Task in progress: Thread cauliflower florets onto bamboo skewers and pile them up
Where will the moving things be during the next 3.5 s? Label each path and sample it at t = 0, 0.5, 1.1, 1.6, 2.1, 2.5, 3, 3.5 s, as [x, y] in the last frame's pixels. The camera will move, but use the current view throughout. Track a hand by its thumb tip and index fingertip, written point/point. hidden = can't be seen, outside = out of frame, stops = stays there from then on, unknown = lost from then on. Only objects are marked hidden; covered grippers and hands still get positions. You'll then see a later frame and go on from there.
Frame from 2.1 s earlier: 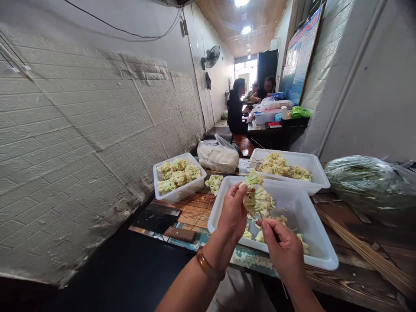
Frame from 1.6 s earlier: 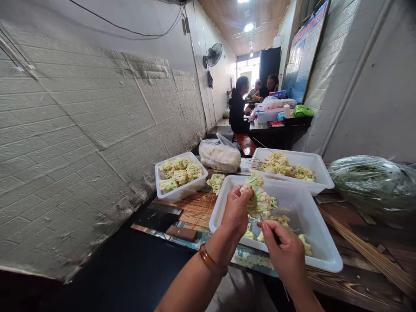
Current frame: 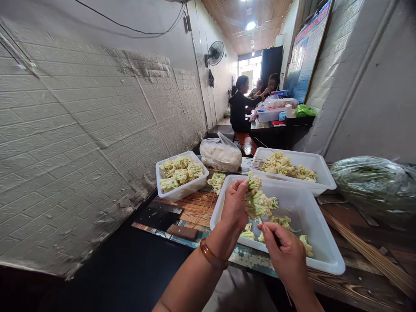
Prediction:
bamboo skewer loaded with cauliflower: [259, 202] [259, 202] [255, 201] [252, 180] [219, 179] [209, 184] [215, 181] [215, 181]
left hand: [251, 181]/[248, 184] [252, 181]/[248, 186] [246, 194]/[243, 187] [235, 209]/[238, 212] [218, 215]/[217, 220] [202, 206]/[203, 210] [203, 205]/[204, 206] [231, 195]/[231, 196]
right hand: [264, 226]/[259, 231] [264, 227]/[258, 231] [260, 225]/[257, 229] [247, 205]/[246, 205] [214, 201]/[214, 202] [236, 210]/[238, 204] [239, 211]/[235, 207] [317, 218]/[313, 211]

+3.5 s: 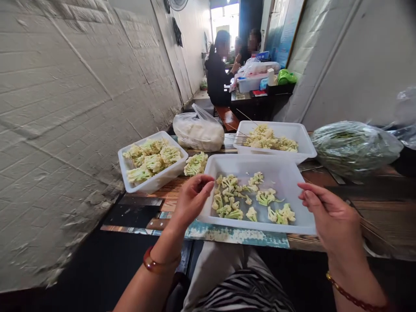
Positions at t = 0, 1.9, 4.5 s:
bundle of bamboo skewers: [370, 227] [356, 201] [355, 218]
left hand: [213, 183]/[214, 182] [258, 198]/[261, 199] [229, 199]/[229, 206]
right hand: [304, 192]/[299, 184] [361, 180]/[355, 180] [345, 198]/[341, 185]

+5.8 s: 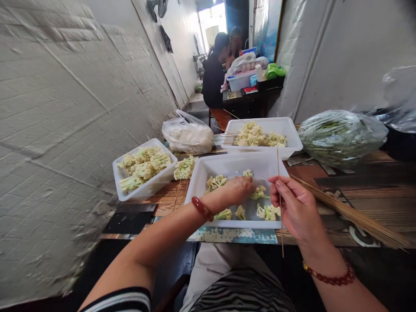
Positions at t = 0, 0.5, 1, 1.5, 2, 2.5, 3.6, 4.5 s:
single bamboo skewer: [281, 202] [282, 205] [270, 222] [247, 225] [245, 227] [243, 227] [242, 229] [247, 226]
cauliflower floret: [248, 175] [249, 181] [215, 192] [197, 194] [194, 195] [192, 196] [196, 198] [205, 201]
left hand: [249, 194]/[250, 195] [246, 185]/[249, 189] [219, 186]/[223, 188] [210, 187]/[213, 190] [207, 186]/[210, 189] [205, 187]/[209, 190] [214, 190]/[212, 196] [219, 193]/[223, 199]
right hand: [275, 182]/[270, 180] [275, 183]/[269, 181] [252, 199]/[248, 184] [234, 210]/[228, 201] [231, 213]/[224, 201] [231, 213]/[222, 201] [233, 213]/[225, 203] [233, 206]/[231, 203]

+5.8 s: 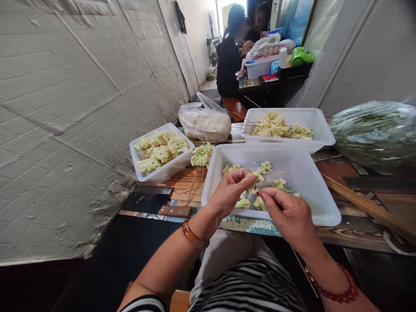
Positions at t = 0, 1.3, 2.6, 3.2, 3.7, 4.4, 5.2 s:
single bamboo skewer: [278, 218] [312, 193] [273, 211] stops
cauliflower floret: [256, 181] [296, 163] [256, 179] [258, 182] stops
small cauliflower floret: hidden [272, 178] [236, 171] [237, 169] [237, 169] [240, 172] [239, 174]
left hand: [257, 176]/[254, 186] [270, 182]/[270, 179] [238, 172]/[241, 167] [241, 172]/[242, 166] [242, 172]/[242, 165] [243, 174]/[246, 167] [244, 170]/[247, 174]
right hand: [263, 195]/[258, 198] [305, 178]/[291, 180] [265, 200]/[255, 194] stops

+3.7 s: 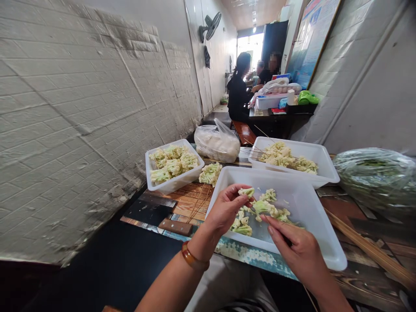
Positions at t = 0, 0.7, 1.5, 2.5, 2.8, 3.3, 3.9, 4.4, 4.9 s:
cauliflower floret: [264, 208] [265, 207] [263, 208] [267, 215] [271, 232] [266, 213] [262, 208] [265, 205] [261, 206]
small cauliflower floret: [246, 192] [249, 196] [248, 198] [248, 203] [245, 213] [246, 200] [246, 195] [247, 192] [246, 190]
left hand: [251, 196]/[251, 189] [252, 198]/[255, 192] [254, 195]/[255, 198] [252, 206]/[257, 202] [250, 221]/[258, 215] [252, 205]/[255, 201] [245, 188]/[249, 185] [247, 191]/[251, 190] [246, 189]/[247, 190]
right hand: [271, 228]/[260, 219] [271, 227]/[259, 220] [270, 226]/[260, 221] [266, 233]/[259, 230] [268, 240]/[265, 240] [266, 231]/[259, 227] [268, 226]/[260, 225] [271, 224]/[263, 221] [268, 224]/[258, 219]

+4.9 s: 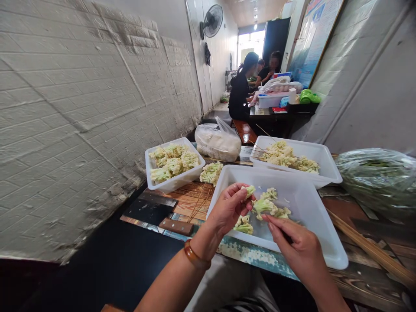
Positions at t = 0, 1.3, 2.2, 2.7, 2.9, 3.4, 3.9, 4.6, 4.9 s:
single bamboo skewer: [280, 237] [281, 238] [276, 237] [275, 238] [274, 238] [275, 241] [281, 244] [289, 253] [287, 252]
cauliflower floret: [265, 206] [268, 206] [262, 207] [262, 206] [264, 203] [266, 199] [277, 198] [284, 201] [275, 206]
small cauliflower floret: [249, 191] [254, 198] [250, 200] [251, 200] [250, 197] [251, 191] [263, 189] [270, 186] [261, 191]
left hand: [250, 189]/[250, 190] [260, 199]/[258, 196] [253, 196]/[249, 199] [254, 196]/[249, 199] [246, 189]/[251, 191] [260, 196]/[250, 182] [271, 194]/[262, 189] [283, 202]/[269, 191] [257, 186]/[256, 182]
right hand: [271, 225]/[261, 219] [272, 225]/[264, 220] [267, 226]/[261, 221] [266, 225]/[259, 222] [266, 221]/[260, 218] [264, 219]/[257, 214] [275, 217]/[263, 219] [282, 217]/[271, 219] [274, 221]/[265, 225]

